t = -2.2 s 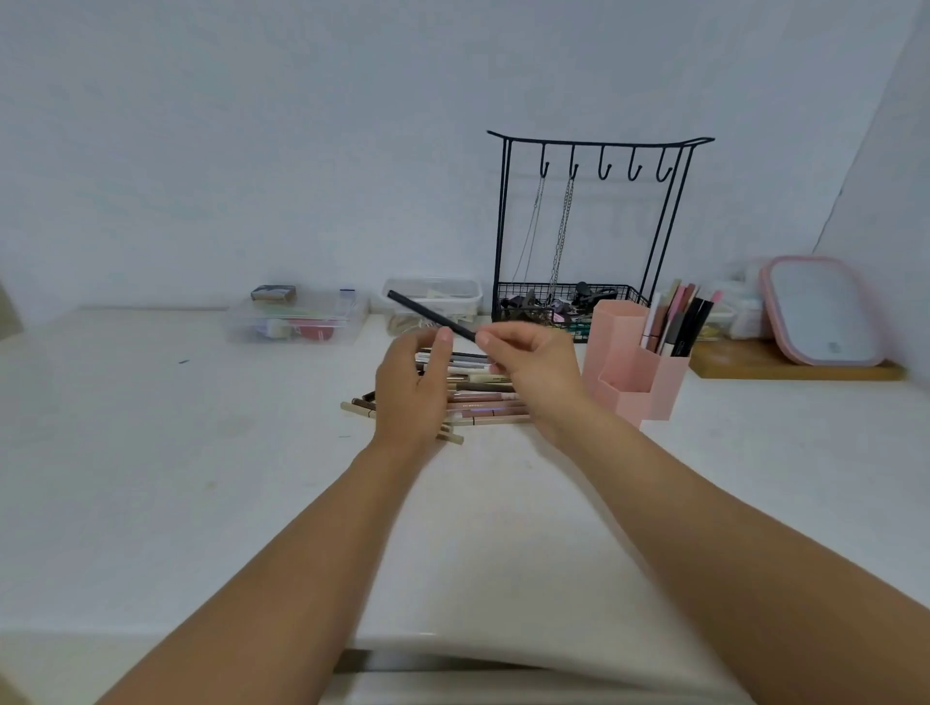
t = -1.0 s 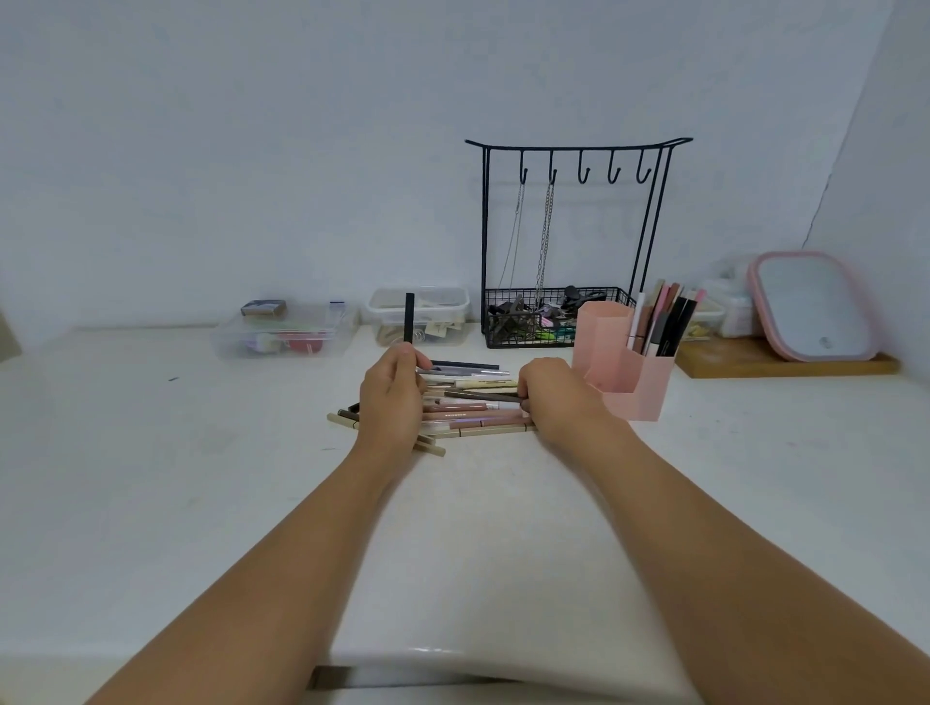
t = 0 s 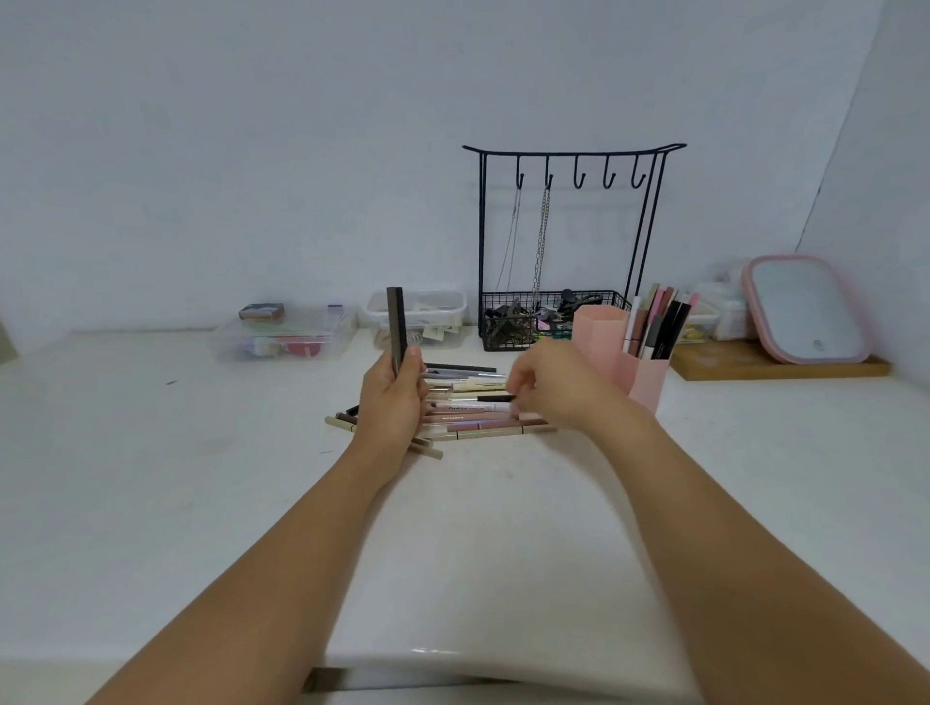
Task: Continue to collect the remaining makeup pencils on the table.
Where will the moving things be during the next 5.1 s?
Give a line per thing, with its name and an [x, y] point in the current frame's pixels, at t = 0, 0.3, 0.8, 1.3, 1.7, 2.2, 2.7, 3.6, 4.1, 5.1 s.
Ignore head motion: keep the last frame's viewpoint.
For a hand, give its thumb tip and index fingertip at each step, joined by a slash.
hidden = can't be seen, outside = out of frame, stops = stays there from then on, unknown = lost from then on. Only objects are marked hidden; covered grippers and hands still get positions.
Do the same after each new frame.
black makeup pencil: [401, 329] [394, 322] [408, 326] [394, 328] [383, 329] [370, 331] [368, 322] [378, 326] [372, 331] [369, 326]
gray-brown makeup pencil: [394, 334] [385, 328] [400, 330] [386, 330] [375, 330] [355, 337] [352, 341] [356, 338] [350, 340] [336, 342]
dusty pink makeup pencil: [468, 411] [474, 412] [489, 319] [445, 338] [385, 324] [366, 334] [369, 333] [365, 334] [362, 335] [358, 328]
thin lilac makeup pencil: hidden hidden [473, 423] [473, 423] [473, 423] [468, 423] [448, 340] [367, 347] [364, 327] [353, 325]
pale pink makeup pencil: hidden hidden hidden hidden [467, 418] [467, 418] [467, 418] [468, 420] [463, 362] [344, 338]
left hand: [413, 343]/[416, 374] [401, 335]/[417, 372] [434, 362]/[430, 372] [460, 406]/[466, 376] [415, 363]/[412, 360] [396, 354]/[402, 364] [410, 329]/[394, 374] [397, 341]/[409, 366] [404, 333]/[393, 375] [398, 333]/[404, 371]
right hand: [515, 401]/[509, 392] [524, 427]/[516, 419] [477, 356]/[478, 346] [438, 378]/[447, 375] [494, 396]/[495, 394] [508, 422]/[499, 422] [493, 378]/[488, 382] [510, 413]/[501, 413] [513, 374]/[504, 374] [464, 405]/[458, 408]

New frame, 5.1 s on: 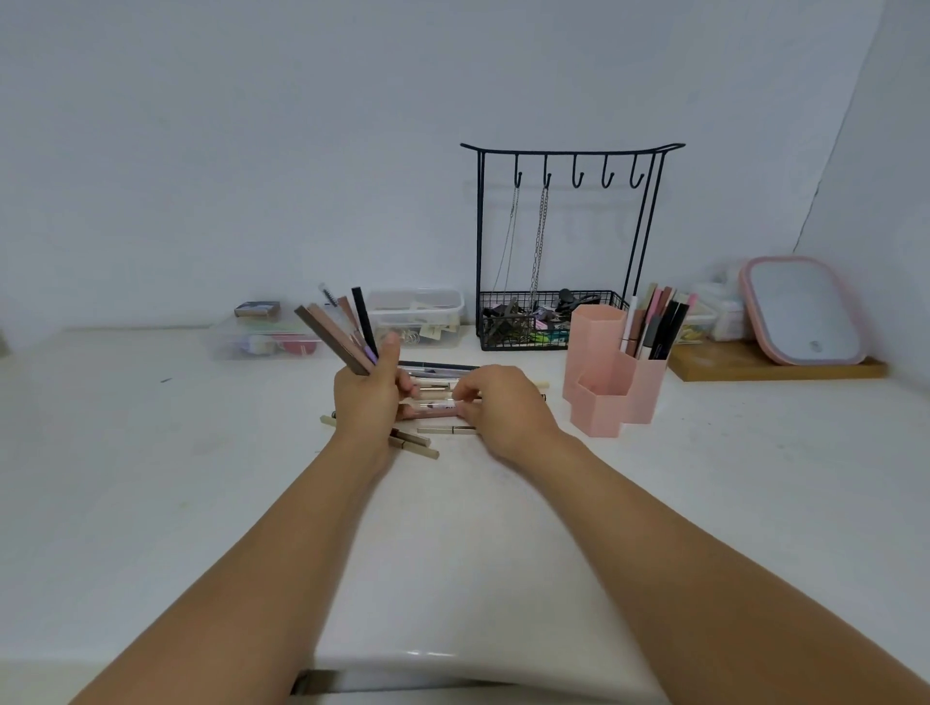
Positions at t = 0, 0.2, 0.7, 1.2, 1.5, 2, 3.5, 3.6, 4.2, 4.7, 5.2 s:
gray-brown makeup pencil: [331, 340] [330, 339] [359, 335] [389, 337] [355, 334] [364, 334] [361, 336] [360, 336] [378, 336] [380, 337] [362, 333]
thin lilac makeup pencil: [349, 323] [359, 321] [371, 318] hidden hidden hidden hidden hidden hidden hidden hidden
pale pink makeup pencil: [340, 336] [339, 334] [368, 334] hidden hidden hidden hidden hidden hidden hidden hidden
rose makeup pencil: [433, 413] [432, 414] [453, 330] [412, 345] [373, 331] [384, 331] hidden hidden hidden hidden hidden
white printed makeup pencil: [437, 404] [437, 404] [437, 404] [437, 404] [437, 404] [459, 395] [386, 344] [385, 343] [401, 348] hidden hidden
black makeup pencil with silver cap: hidden hidden hidden hidden hidden hidden [480, 409] [481, 408] [455, 334] [413, 359] [400, 356]
left hand: [394, 331]/[400, 370] [395, 334]/[379, 374] [411, 330]/[399, 383] [436, 363]/[431, 382] [404, 338]/[406, 361] [414, 337]/[405, 371] [415, 345]/[402, 366] [415, 343]/[407, 362] [435, 336]/[429, 362] [447, 345]/[433, 368] [414, 344]/[411, 360]
right hand: [460, 405]/[455, 407] [469, 411]/[459, 416] [465, 369]/[462, 369] [422, 405]/[425, 396] [493, 397]/[487, 390] [494, 394]/[499, 399] [523, 399]/[516, 399] [527, 404]/[515, 402] [459, 357]/[461, 350] [426, 389]/[420, 376] [522, 391]/[509, 394]

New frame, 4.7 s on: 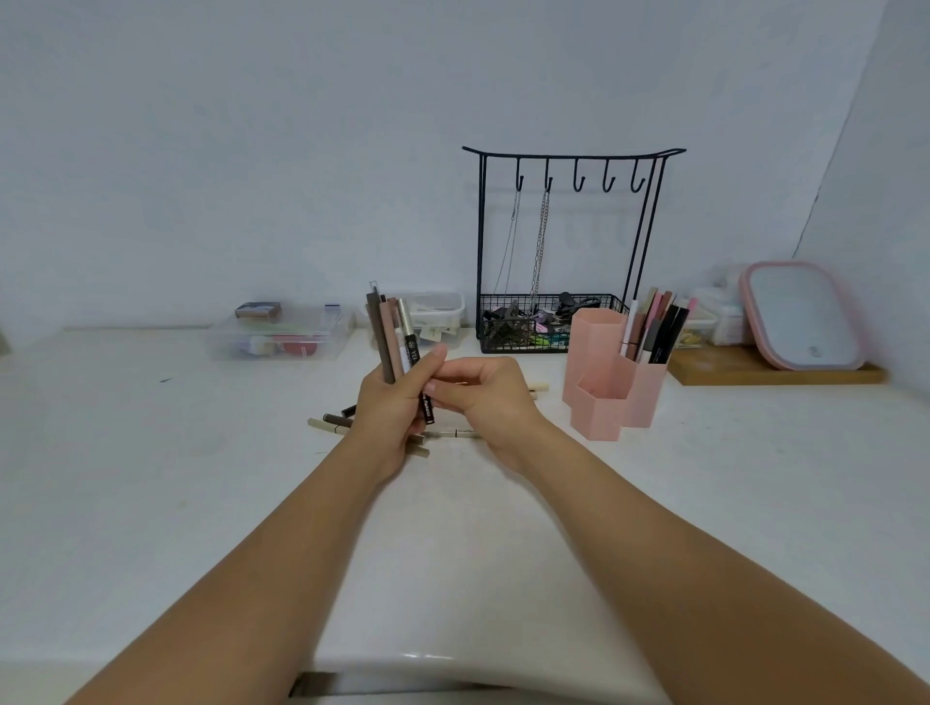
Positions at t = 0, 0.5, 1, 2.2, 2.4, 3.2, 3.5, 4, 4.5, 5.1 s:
gray-brown makeup pencil: [381, 339] [363, 334] [369, 336] [378, 336] [352, 337] [333, 339] [344, 340] [348, 343] [321, 344] [328, 339]
cream makeup pencil: [472, 389] [472, 389] [473, 389] [416, 374] [401, 366] [391, 364] [399, 366] hidden hidden hidden
beige and white makeup pencil: [465, 398] [465, 398] [465, 398] [465, 398] [465, 398] [446, 355] [423, 363] [393, 352] [396, 372] [391, 368]
left hand: [448, 347]/[434, 370] [415, 346]/[411, 362] [415, 338]/[420, 355] [435, 362]/[428, 373] [418, 349]/[413, 357] [404, 337]/[401, 362] [410, 338]/[421, 358] [426, 347]/[425, 352] [393, 327]/[398, 350] [399, 331]/[398, 352]
right hand: [427, 391]/[421, 378] [523, 394]/[509, 396] [516, 397]/[501, 396] [457, 374]/[458, 353] [498, 396]/[487, 393] [479, 378]/[474, 380] [434, 377]/[428, 377] [425, 385]/[416, 384] [494, 401]/[486, 398] [496, 405]/[482, 411]

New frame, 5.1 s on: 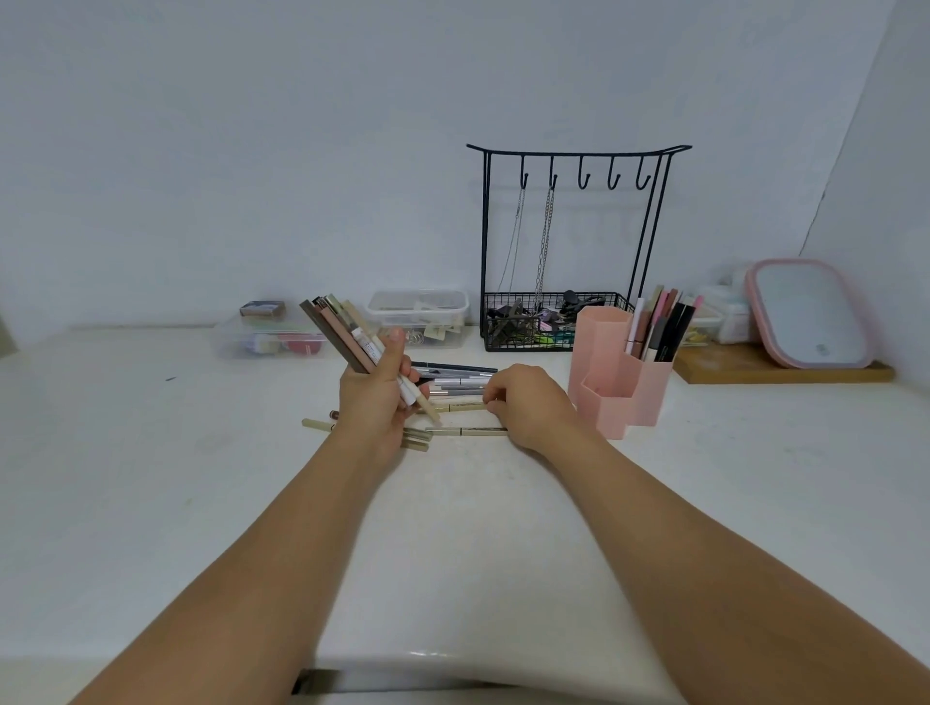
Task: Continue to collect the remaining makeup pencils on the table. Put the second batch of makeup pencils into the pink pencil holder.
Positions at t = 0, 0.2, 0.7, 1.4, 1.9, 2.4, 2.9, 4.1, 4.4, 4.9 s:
gray-brown makeup pencil: [333, 337] [335, 338] [334, 337] [354, 335] [339, 337] [351, 335] [360, 338] [546, 289] [637, 197] [576, 246]
white makeup pencil with gray cap: [462, 392] [462, 392] [458, 397] [407, 364] [381, 341] [390, 340] hidden hidden hidden hidden
silver makeup pencil: hidden hidden hidden hidden [469, 392] [474, 400] [420, 366] hidden hidden hidden
left hand: [403, 329]/[402, 351] [403, 331]/[401, 353] [402, 331]/[401, 346] [446, 353]/[431, 360] [419, 339]/[409, 341] [429, 339]/[422, 346] [458, 359]/[437, 358] [462, 416]/[474, 382] [457, 399]/[469, 377] [455, 404]/[470, 384]
right hand: [500, 403]/[487, 409] [484, 403]/[476, 391] [475, 407]/[480, 405] [421, 411]/[429, 412] [511, 397]/[507, 407] [502, 402]/[506, 409] [429, 395]/[435, 410] [527, 315]/[525, 320] [611, 219]/[616, 217] [582, 285]/[585, 285]

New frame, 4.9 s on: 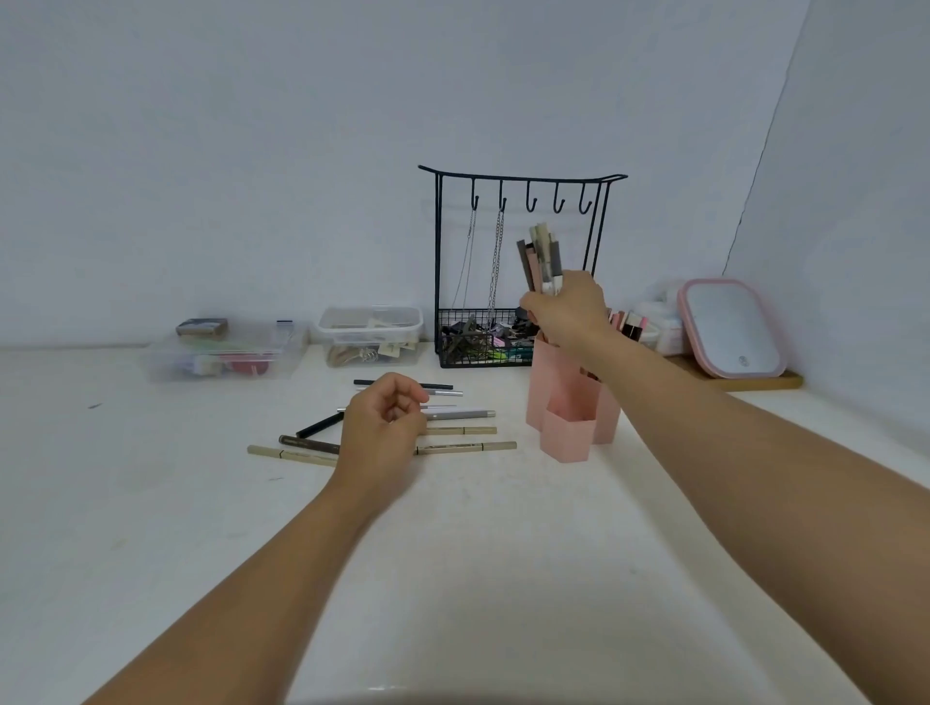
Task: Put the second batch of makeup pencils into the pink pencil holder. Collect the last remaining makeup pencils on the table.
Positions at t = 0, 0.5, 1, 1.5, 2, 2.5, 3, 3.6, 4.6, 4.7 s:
gray makeup pencil: [459, 416] [459, 416] [459, 416] [459, 416] [459, 416] [421, 429] [364, 377] [316, 350] [352, 358] [324, 349]
gold makeup pencil: [456, 430] [456, 430] [456, 430] [456, 430] [456, 430] [456, 430] [441, 430] [428, 430] [346, 353] [321, 342]
left hand: [411, 424]/[426, 404] [406, 422]/[416, 400] [372, 395]/[379, 381] [372, 393]/[379, 386] [356, 385]/[363, 384] [366, 386]/[372, 389] [392, 372]/[416, 393] [323, 354]/[355, 374] [372, 363]/[383, 391] [348, 357]/[366, 381]
right hand: [532, 304]/[535, 305] [530, 317]/[537, 300] [489, 304]/[483, 313] [474, 348]/[462, 335] [482, 413]/[472, 404] [478, 408]/[473, 415] [400, 416]/[398, 409] [471, 429]/[471, 424] [385, 426]/[384, 419] [385, 425]/[388, 418]

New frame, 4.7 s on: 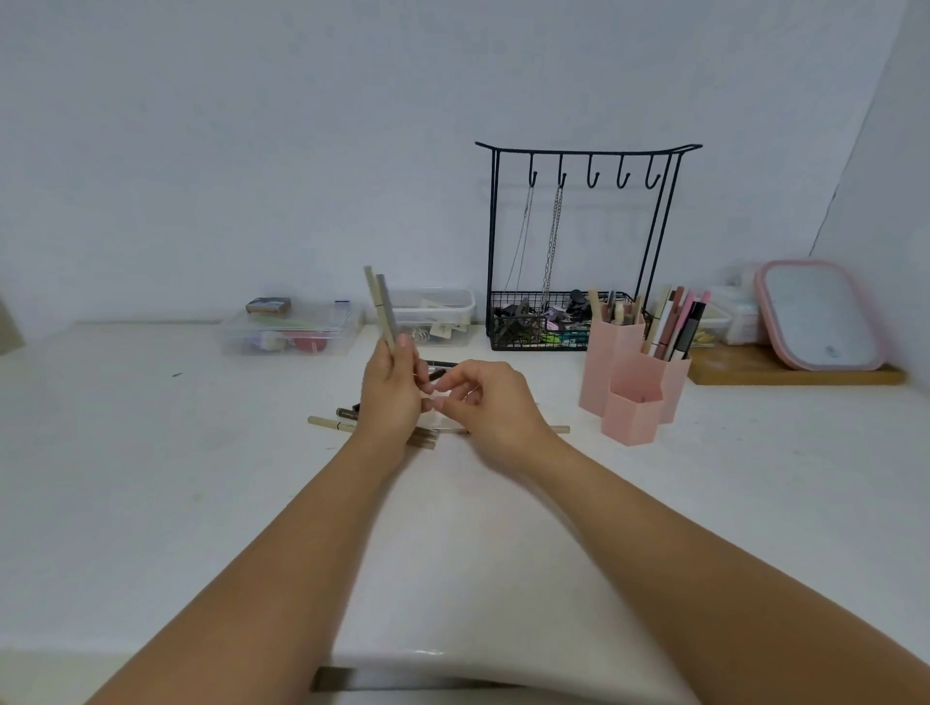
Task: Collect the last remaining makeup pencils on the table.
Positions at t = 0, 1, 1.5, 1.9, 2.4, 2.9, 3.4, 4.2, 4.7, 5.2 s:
gray makeup pencil: [388, 310] [301, 329] [330, 331] [353, 332] [352, 338] [337, 331] [347, 336] [358, 334] [366, 333] hidden
gold makeup pencil: [381, 311] [292, 330] [353, 337] [335, 335] [333, 337] [332, 337] [340, 337] [318, 341] [346, 335] [355, 337]
dark brown makeup pencil: [375, 421] [370, 416] [336, 347] [322, 348] [322, 345] [335, 340] [345, 340] [320, 338] [340, 334] [363, 330]
thin silver makeup pencil: [464, 388] [464, 388] [464, 388] [464, 388] [441, 394] [432, 322] [358, 369] [356, 343] [356, 325] [383, 326]
white makeup pencil: [465, 405] [465, 405] [465, 405] [465, 405] [465, 405] [465, 405] [466, 412] [467, 421] [431, 341] [378, 374]
left hand: [402, 334]/[420, 359] [345, 361]/[354, 377] [424, 358]/[408, 378] [379, 352]/[383, 385] [383, 359]/[376, 392] [397, 348]/[369, 386] [399, 358]/[390, 390] [366, 345]/[372, 382] [397, 343]/[387, 388] [424, 366]/[420, 385]
right hand: [436, 402]/[440, 395] [439, 420]/[437, 432] [404, 410]/[399, 411] [476, 380]/[472, 368] [486, 405]/[488, 406] [474, 367]/[477, 362] [414, 422]/[419, 410] [499, 425]/[498, 422] [440, 366]/[439, 364] [401, 412]/[396, 398]

